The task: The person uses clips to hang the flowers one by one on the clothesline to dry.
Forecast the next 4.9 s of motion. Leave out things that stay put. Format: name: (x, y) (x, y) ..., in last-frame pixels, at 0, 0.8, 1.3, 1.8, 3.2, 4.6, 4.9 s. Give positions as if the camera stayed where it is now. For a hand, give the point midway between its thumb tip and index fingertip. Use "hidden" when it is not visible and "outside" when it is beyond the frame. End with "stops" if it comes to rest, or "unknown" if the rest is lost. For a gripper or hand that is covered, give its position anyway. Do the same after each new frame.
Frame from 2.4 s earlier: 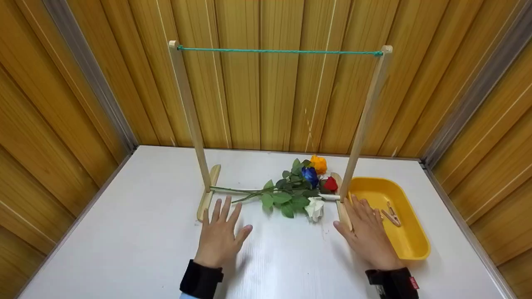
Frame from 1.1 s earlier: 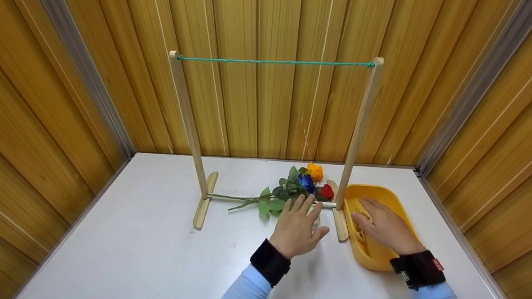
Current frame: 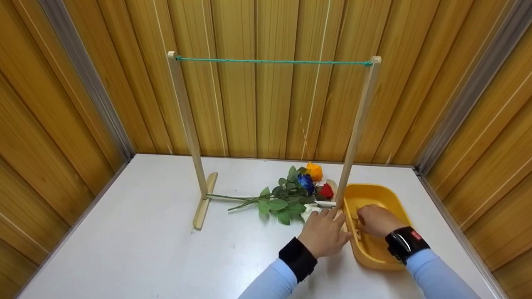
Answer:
beige clothes clip with hook: (360, 223) (365, 204) (336, 200) (310, 207) (310, 204) (330, 196) (331, 197)
left hand: (353, 226) (326, 216) (313, 212) (311, 215) (315, 216) (268, 199) (268, 199)
right hand: (365, 228) (369, 210) (341, 204) (316, 212) (312, 211) (331, 205) (333, 205)

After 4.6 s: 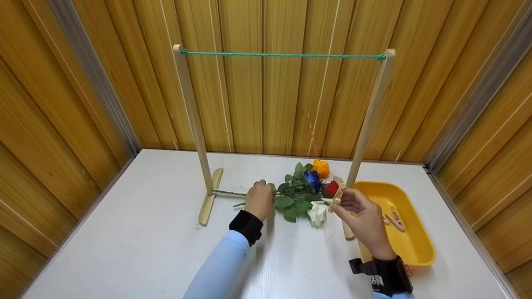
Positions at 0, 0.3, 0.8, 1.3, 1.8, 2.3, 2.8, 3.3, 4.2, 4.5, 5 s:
red rose with leafy stem: (317, 192) (318, 191) (307, 191) (303, 180) (301, 174) (305, 187) (306, 222) (301, 231) (301, 234) stops
left hand: (274, 196) (274, 196) (275, 189) (270, 189) (270, 195) (266, 204) (264, 224) (255, 232) (262, 230) (266, 233) (270, 236)

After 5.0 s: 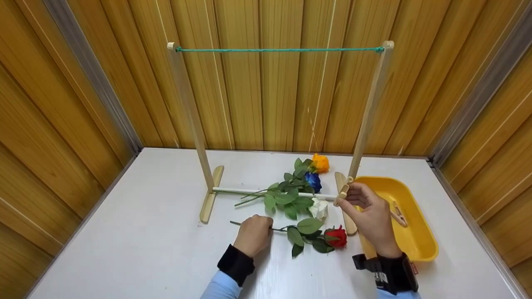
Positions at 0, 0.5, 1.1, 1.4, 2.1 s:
red rose with leafy stem: (301, 233) (300, 228) (298, 236) (298, 231) (308, 205)
beige clothes clip with hook: (344, 191) (345, 191) (340, 195) (343, 192) (357, 165)
left hand: (271, 233) (268, 231) (274, 221) (280, 215) (311, 185)
right hand: (345, 198) (346, 198) (342, 199) (345, 199) (358, 171)

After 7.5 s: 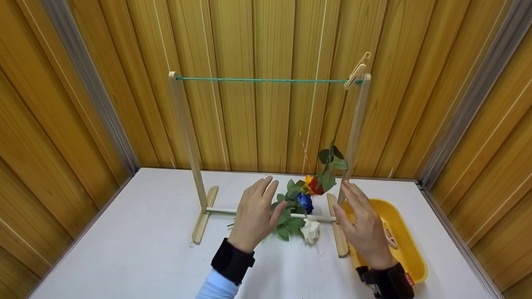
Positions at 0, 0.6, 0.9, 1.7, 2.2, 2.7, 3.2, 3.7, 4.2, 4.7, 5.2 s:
beige clothes clip with hook: hidden hidden hidden (358, 245) (358, 245) (358, 245) (358, 246) (359, 246) (364, 234) (348, 222) (325, 229)
left hand: (286, 194) (280, 217) (282, 220) (297, 229) (327, 235) (347, 246) (347, 253) (343, 252) (336, 248) (324, 233) (322, 231)
right hand: (343, 199) (335, 217) (335, 219) (363, 220) (368, 232) (362, 242) (359, 247) (362, 255) (365, 242) (351, 231) (331, 231)

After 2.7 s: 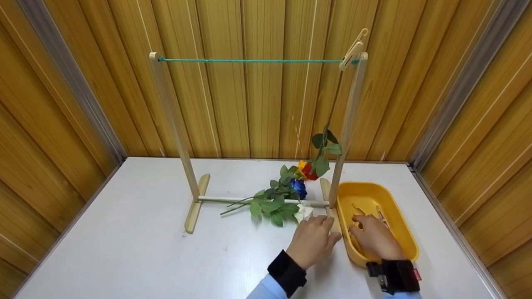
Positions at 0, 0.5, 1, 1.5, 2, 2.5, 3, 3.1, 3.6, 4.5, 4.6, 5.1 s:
beige clothes clip with hook: (352, 230) (352, 229) (353, 230) (358, 218) (343, 207) (320, 214) (314, 214) (314, 214) (318, 215) (329, 209) stops
left hand: (341, 230) (341, 237) (338, 236) (330, 232) (319, 219) (316, 217) (317, 218) (317, 218) (317, 218) (274, 206) (267, 204) (260, 199)
right hand: (355, 225) (353, 231) (355, 238) (359, 226) (345, 215) (325, 216) (320, 217) (322, 215) (322, 216) (327, 210) stops

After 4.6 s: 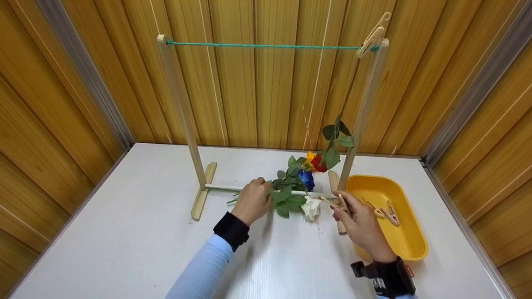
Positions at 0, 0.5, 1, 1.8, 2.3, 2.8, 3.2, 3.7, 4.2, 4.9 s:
blue rose with leafy stem: (292, 181) (292, 181) (292, 182) (289, 180) (287, 178) (284, 186) (292, 200) (300, 217) (301, 226) (300, 228)
beige clothes clip with hook: (338, 203) (338, 203) (337, 204) (340, 199) (343, 198) (345, 194) (345, 193) (345, 193) (341, 195) (336, 197)
left hand: (274, 195) (267, 189) (266, 189) (264, 185) (260, 177) (254, 186) (262, 200) (268, 220) (271, 228) (274, 232)
right hand: (337, 204) (338, 203) (336, 203) (339, 200) (342, 198) (347, 195) (349, 195) (350, 196) (345, 198) (341, 201)

